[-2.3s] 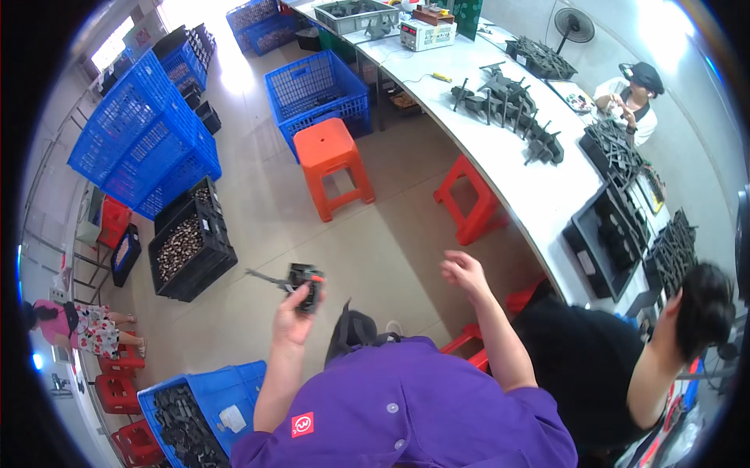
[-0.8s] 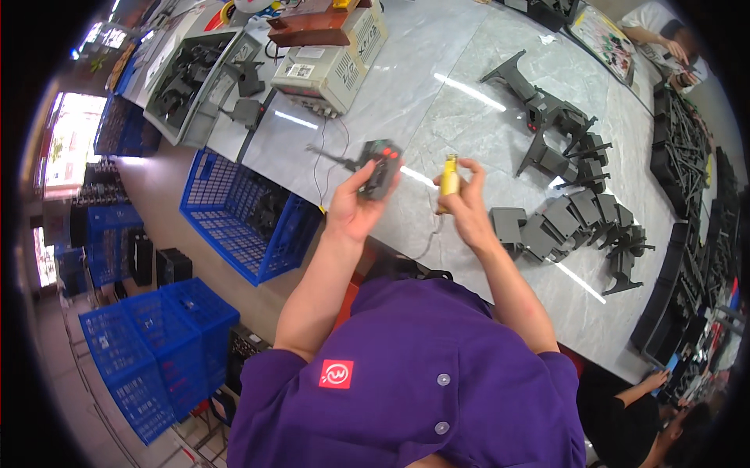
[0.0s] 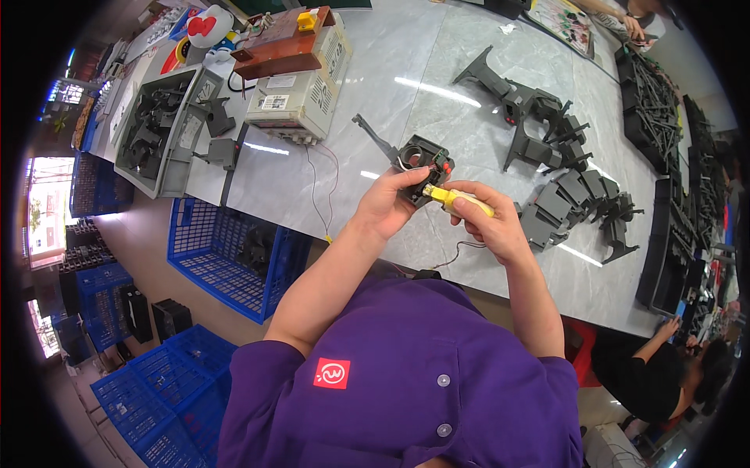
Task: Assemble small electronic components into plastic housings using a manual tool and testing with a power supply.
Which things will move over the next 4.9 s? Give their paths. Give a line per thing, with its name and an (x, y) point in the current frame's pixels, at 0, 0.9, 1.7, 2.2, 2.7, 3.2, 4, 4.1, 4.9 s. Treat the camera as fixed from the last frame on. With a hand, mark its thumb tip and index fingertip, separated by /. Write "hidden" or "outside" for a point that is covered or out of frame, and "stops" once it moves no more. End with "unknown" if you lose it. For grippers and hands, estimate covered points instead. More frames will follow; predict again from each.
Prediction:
dark gray plastic housing with wires and circuit board: (422, 164) (436, 159) (448, 172) (450, 173) (454, 167) (460, 165) (442, 145) (457, 149) (456, 148)
yellow wired test plug: (457, 201) (467, 209) (463, 225) (469, 224) (474, 223) (469, 229) (461, 220) (471, 224) (463, 224)
left hand: (424, 168)/(432, 159) (434, 169)/(437, 149) (413, 168)/(437, 161) (420, 173)/(438, 162) (426, 175)/(436, 157) (444, 192)/(437, 160) (444, 185)/(450, 158) (449, 187)/(454, 160) (464, 187)/(456, 172)
right hand: (458, 198)/(447, 186) (465, 209)/(463, 191) (464, 224)/(486, 171) (464, 223)/(485, 173) (464, 219)/(488, 173) (455, 218)/(490, 181) (444, 207)/(486, 172) (446, 206)/(489, 172) (436, 210)/(483, 170)

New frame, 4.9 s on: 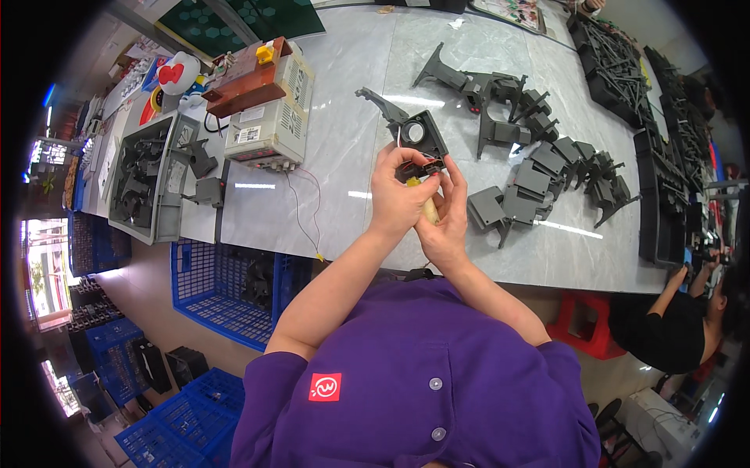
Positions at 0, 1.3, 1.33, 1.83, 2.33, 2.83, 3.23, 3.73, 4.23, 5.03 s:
dark gray plastic housing with wires and circuit board: (420, 143) (424, 152) (420, 153) (418, 164) (420, 167) (420, 168) (417, 174) (409, 159) (415, 157) (407, 173)
yellow wired test plug: (424, 202) (438, 202) (435, 202) (435, 200) (433, 206) (444, 205) (450, 205) (433, 214) (442, 195) (434, 187)
left hand: (435, 178)/(424, 166) (396, 147)/(401, 140) (392, 143)/(404, 139) (400, 152)/(420, 156) (399, 155)/(420, 157) (399, 154)/(416, 158) (405, 159)/(413, 165) (393, 147)/(410, 147) (395, 145)/(414, 147) (395, 170)/(401, 167)
right hand: (412, 206)/(450, 158) (427, 211)/(460, 161) (426, 213)/(457, 161) (425, 209)/(450, 165) (422, 211)/(452, 180) (436, 200)/(442, 189) (445, 195)/(444, 191) (432, 224)/(435, 212) (436, 201)/(445, 189) (422, 189)/(436, 172)

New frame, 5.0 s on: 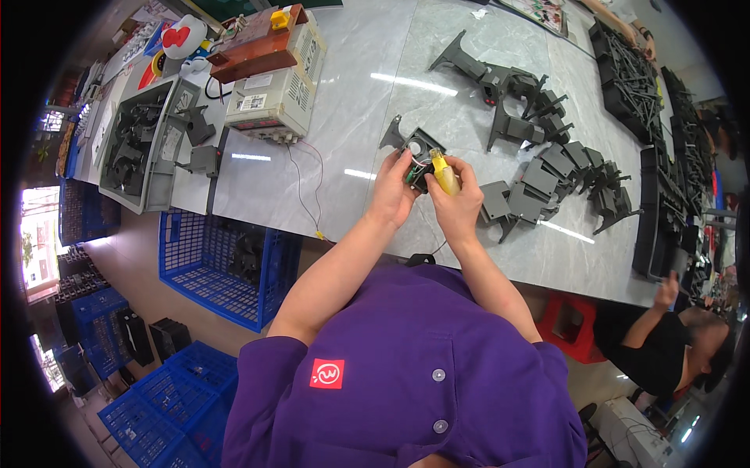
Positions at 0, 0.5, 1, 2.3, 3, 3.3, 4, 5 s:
dark gray plastic housing with wires and circuit board: (420, 157) (392, 180) (392, 175) (392, 175) (392, 175) (392, 175) (392, 175) (378, 175)
yellow wired test plug: (444, 174) (440, 185) (431, 194) (434, 203) (431, 205) (435, 207) (423, 208) (408, 211)
left hand: (405, 152)/(410, 149) (379, 176)/(381, 175) (408, 190)/(414, 185) (412, 185)/(414, 186) (410, 182)/(417, 181) (402, 207)/(403, 212) (378, 141)/(375, 127) (386, 165)/(373, 167)
right hand: (431, 175)/(448, 159) (424, 190)/(440, 175) (419, 199)/(432, 184) (425, 199)/(430, 196) (421, 210)/(430, 180) (427, 212)/(433, 186) (415, 215)/(421, 190) (408, 219)/(405, 170)

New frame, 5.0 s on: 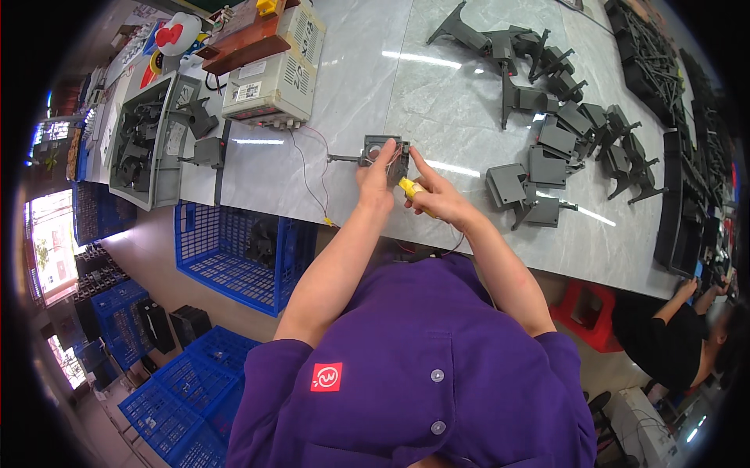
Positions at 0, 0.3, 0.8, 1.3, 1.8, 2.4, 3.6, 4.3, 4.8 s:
dark gray plastic housing with wires and circuit board: (384, 157) (384, 156) (387, 153) (391, 145) (404, 140) (410, 155) (398, 165) (400, 173) (404, 171)
yellow wired test plug: (416, 193) (414, 194) (419, 195) (426, 192) (438, 189) (444, 184) (425, 197) (431, 202) (439, 202)
left hand: (392, 145)/(379, 148) (388, 141)/(387, 145) (395, 141)/(388, 143) (405, 142)/(396, 133) (388, 151)/(393, 132) (394, 149)/(408, 147) (388, 135)/(393, 147) stops
right hand: (416, 202)/(412, 150) (416, 208)/(412, 148) (421, 209)/(413, 147) (427, 207)/(426, 144) (437, 204)/(440, 141) (431, 194)/(438, 174) (408, 201)/(420, 180) (414, 198)/(424, 182) (424, 199)/(431, 182)

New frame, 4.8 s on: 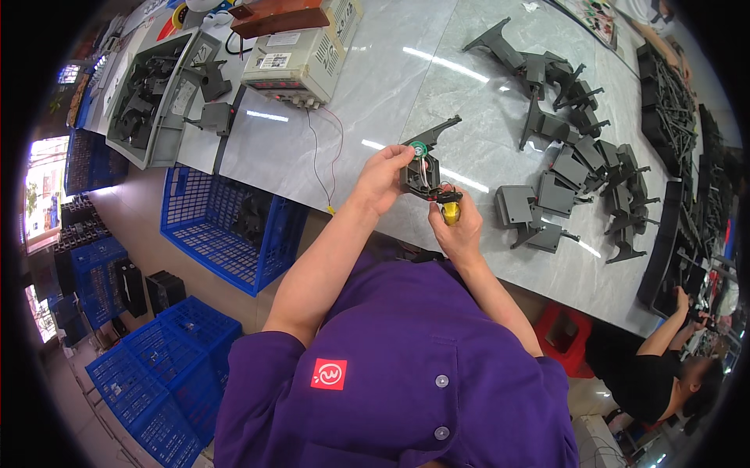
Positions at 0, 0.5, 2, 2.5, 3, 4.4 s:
dark gray plastic housing with wires and circuit board: (421, 173) (420, 173) (423, 172) (424, 174) (420, 171) (391, 150)
yellow wired test plug: (450, 211) (452, 210) (462, 207) (461, 208) (462, 208) (456, 189)
left hand: (410, 149)/(411, 151) (408, 151)/(410, 152) (408, 150)/(416, 151) (407, 151)/(409, 152) (403, 149)/(406, 151) (361, 139)/(375, 136)
right hand: (436, 204)/(446, 189) (439, 206)/(449, 191) (436, 200)/(451, 186) (436, 202)/(451, 189) (437, 204)/(450, 189) (448, 193)/(461, 173)

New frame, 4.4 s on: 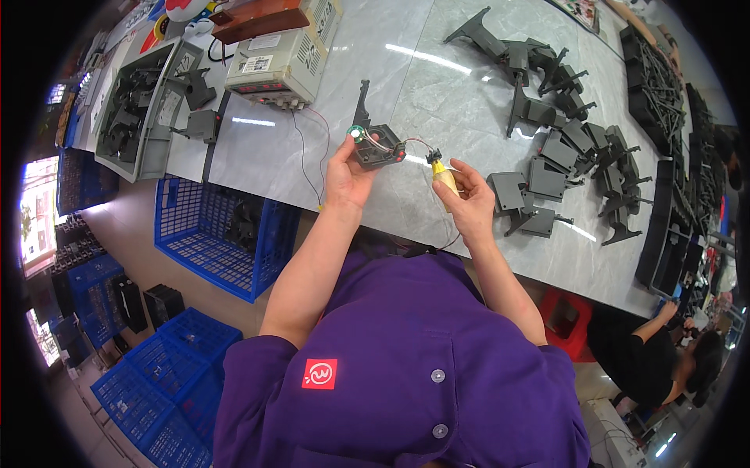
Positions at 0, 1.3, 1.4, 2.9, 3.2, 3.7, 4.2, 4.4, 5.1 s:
dark gray plastic housing with wires and circuit board: (377, 145) (391, 147) (390, 147) (399, 148) (401, 150) (418, 163) stops
yellow wired test plug: (445, 179) (454, 188) (453, 188) (459, 184) (459, 182) (459, 176) (460, 180) stops
left hand: (346, 136)/(360, 133) (362, 135)/(375, 135) (362, 135)/(375, 135) (370, 135)/(384, 132) (371, 140)/(388, 137) (389, 150)/(406, 149) (389, 147)/(406, 145) (391, 147)/(407, 146) (397, 143)/(403, 144)
right hand: (437, 184)/(449, 163) (457, 176)/(450, 171) (458, 175)/(452, 170) (464, 178)/(454, 166) (449, 184)/(451, 168) (436, 174)/(451, 161) (436, 179)/(450, 167) (437, 179)/(454, 167) (445, 183)/(453, 168)

